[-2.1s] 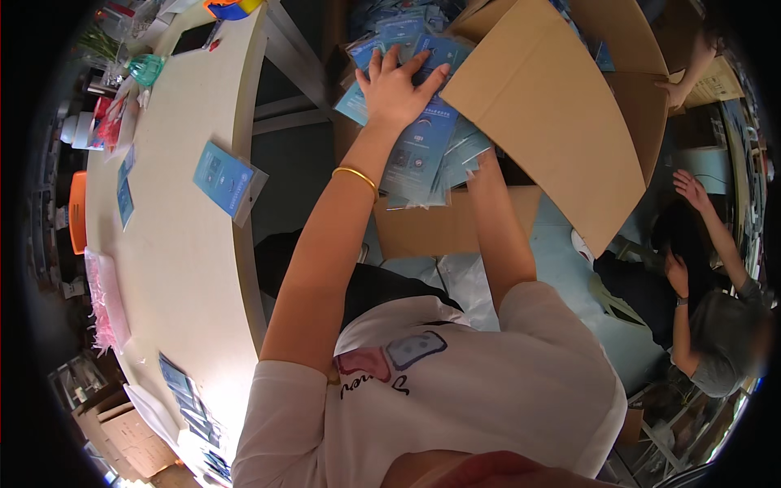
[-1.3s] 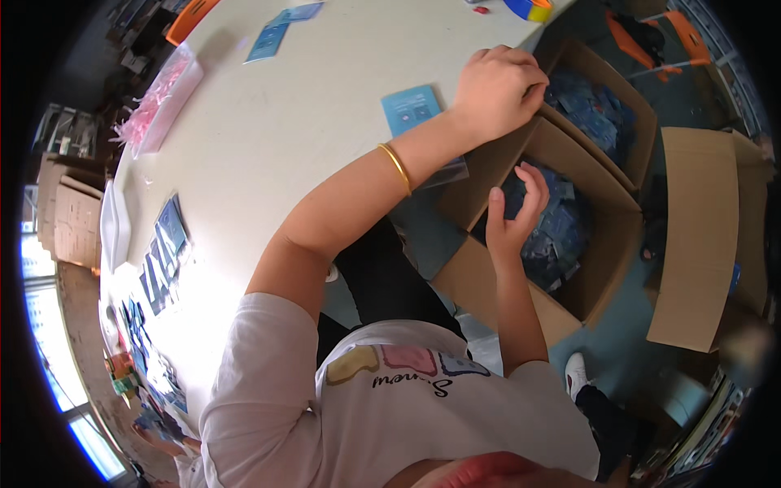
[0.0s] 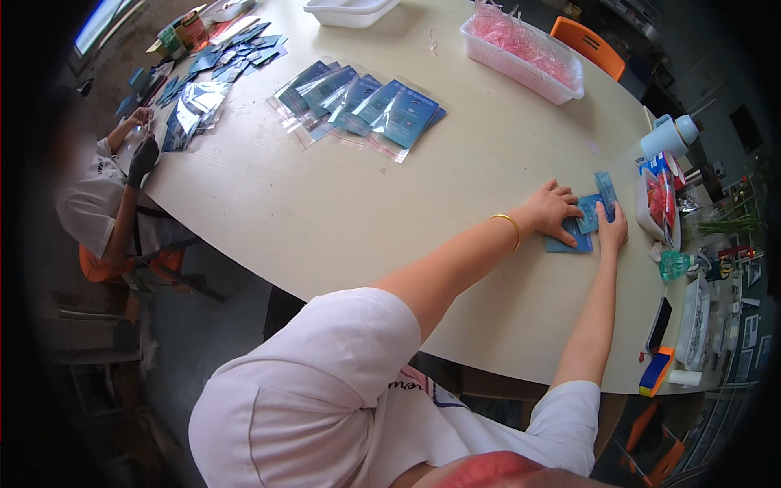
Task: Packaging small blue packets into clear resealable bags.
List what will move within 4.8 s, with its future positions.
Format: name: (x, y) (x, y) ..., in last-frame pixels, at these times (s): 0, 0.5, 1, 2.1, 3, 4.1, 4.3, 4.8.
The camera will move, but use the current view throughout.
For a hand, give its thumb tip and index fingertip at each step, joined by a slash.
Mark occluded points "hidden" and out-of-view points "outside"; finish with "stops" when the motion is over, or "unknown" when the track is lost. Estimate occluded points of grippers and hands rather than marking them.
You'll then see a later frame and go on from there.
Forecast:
blue packet in clear bag: (566, 242) (554, 255) (532, 244) hidden hidden hidden hidden hidden
blue packet: (588, 212) (560, 238) (524, 250) hidden hidden hidden hidden hidden
small pale blue packet: (605, 193) (563, 222) (529, 249) hidden hidden hidden hidden hidden
orange and blue tape dispenser with yellow roll: (655, 372) (655, 372) (655, 372) (655, 372) (662, 379) (451, 367) (456, 368) (490, 335)
left hand: (572, 250)/(577, 213) (555, 255)/(546, 224) (516, 245)/(512, 211) (474, 263)/(479, 265) (457, 264)/(472, 261) (385, 391)/(391, 351) (382, 399)/(401, 343) (387, 396)/(396, 322)
right hand: (597, 203)/(612, 200) (573, 252)/(580, 243) (527, 244)/(526, 240) (563, 432)/(570, 440) (649, 399)/(654, 387) (468, 331)/(448, 333) (469, 337)/(449, 338) (493, 343)/(468, 346)

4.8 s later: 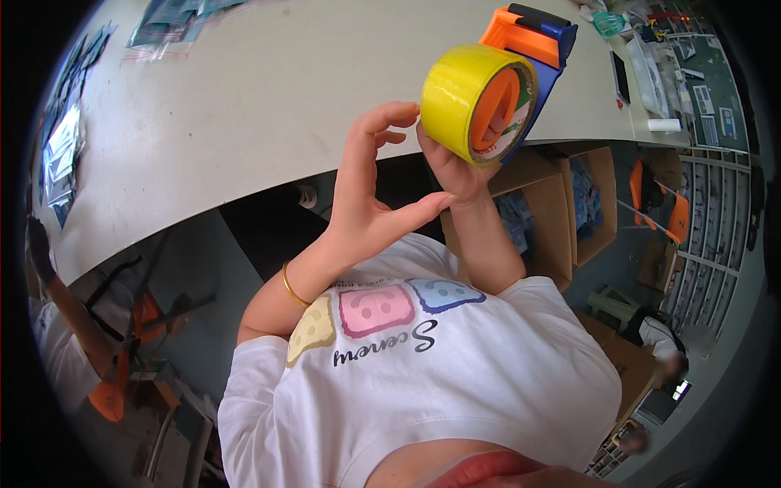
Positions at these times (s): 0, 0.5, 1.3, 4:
orange and blue tape dispenser with yellow roll: (500, 85) (473, 85) (476, 122) (428, 246)
left hand: (447, 203)/(406, 101) (445, 180)/(393, 94) (377, 146)/(368, 86) (376, 233)/(363, 150)
right hand: (504, 96)/(484, 108) (521, 110)/(488, 86) (497, 182)/(466, 149) (401, 259)/(401, 208)

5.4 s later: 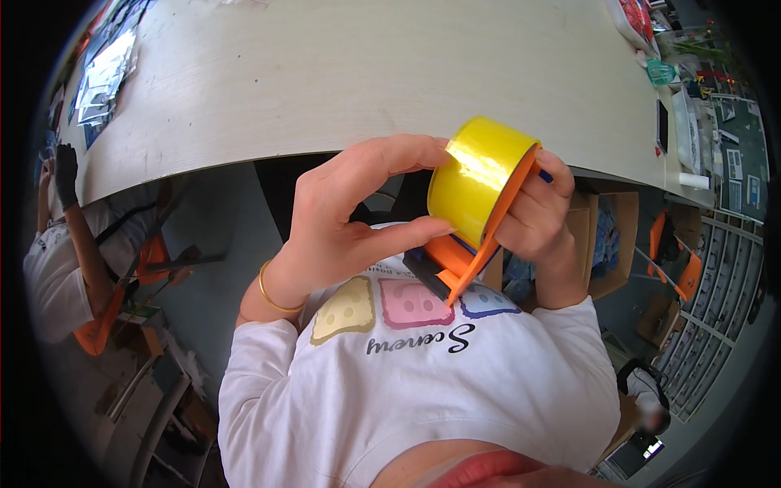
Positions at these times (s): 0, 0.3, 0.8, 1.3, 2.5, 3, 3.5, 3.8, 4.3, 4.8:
orange and blue tape dispenser with yellow roll: (476, 207) (470, 210) (467, 196) (462, 203) (465, 203) (464, 195) (448, 207) (446, 204) (446, 194) (444, 220)
left hand: (443, 225)/(439, 154) (439, 223)/(431, 163) (436, 208)/(431, 144) (427, 209)/(421, 160) (424, 212)/(421, 152) (409, 179)/(419, 143) (386, 162)/(398, 151) (394, 172)/(399, 171) (400, 165)/(390, 157) (444, 158)/(426, 154)
right hand: (476, 194)/(476, 204) (475, 196)/(476, 208) (473, 187)/(472, 195) (470, 193)/(468, 201) (472, 192)/(471, 201) (468, 185)/(468, 191) (462, 197)/(463, 202) (465, 192)/(460, 199) (460, 186)/(456, 189) (446, 227)/(443, 194)

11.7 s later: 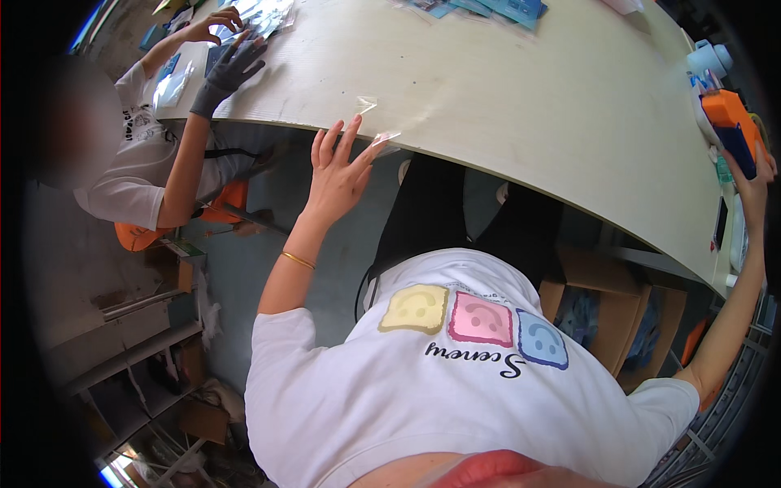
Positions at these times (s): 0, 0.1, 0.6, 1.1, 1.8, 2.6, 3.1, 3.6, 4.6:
orange and blue tape dispenser with yellow roll: (733, 129) (736, 178) (720, 220) (701, 198) (732, 221) (713, 319) (734, 318) (755, 262) (726, 265)
strip of clear tape: (537, 128) (546, 144) (545, 131) (530, 114) (516, 141) (551, 186) (549, 176) (587, 174) (613, 178)
left hand: (363, 165)/(386, 137) (355, 165)/(378, 138) (336, 110)/(345, 75) (323, 130)/(336, 104) (321, 160)/(319, 113) (544, 155)/(588, 141) (689, 203)/(662, 164) (728, 217)/(698, 184) (731, 218)/(710, 226)
right hand: (721, 153)/(746, 137) (733, 205)/(746, 185) (718, 244)/(736, 221) (703, 231)/(728, 195) (733, 238)/(747, 219) (710, 344)/(717, 319) (734, 357)/(750, 319) (748, 275)/(766, 271) (703, 269)/(723, 280)

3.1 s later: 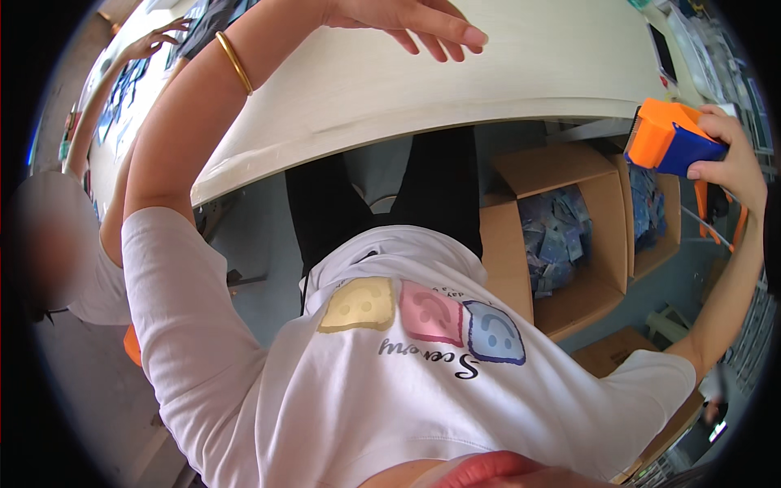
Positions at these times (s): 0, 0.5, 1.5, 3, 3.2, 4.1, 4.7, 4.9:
orange and blue tape dispenser with yellow roll: (674, 139) (664, 75) (625, 94) (657, 73) stops
strip of clear tape: (409, 116) (432, 96) (451, 87) (460, 80) (457, 90) (449, 93) (446, 101) (440, 106)
left hand: (485, 61)/(471, 49) (547, 43)/(531, 40) (585, 46)/(569, 68) (543, 93)/(529, 91) (545, 91)/(530, 89) (539, 83)/(552, 83) (543, 91)/(542, 92) (537, 86)/(534, 87)
right hand: (698, 176)/(695, 131) (666, 92)/(679, 75) (606, 112)/(635, 110) (589, 60)/(589, 62) (551, 76)/(545, 84) (566, 88)/(558, 98) (546, 89)/(543, 95) (543, 92)/(537, 96)

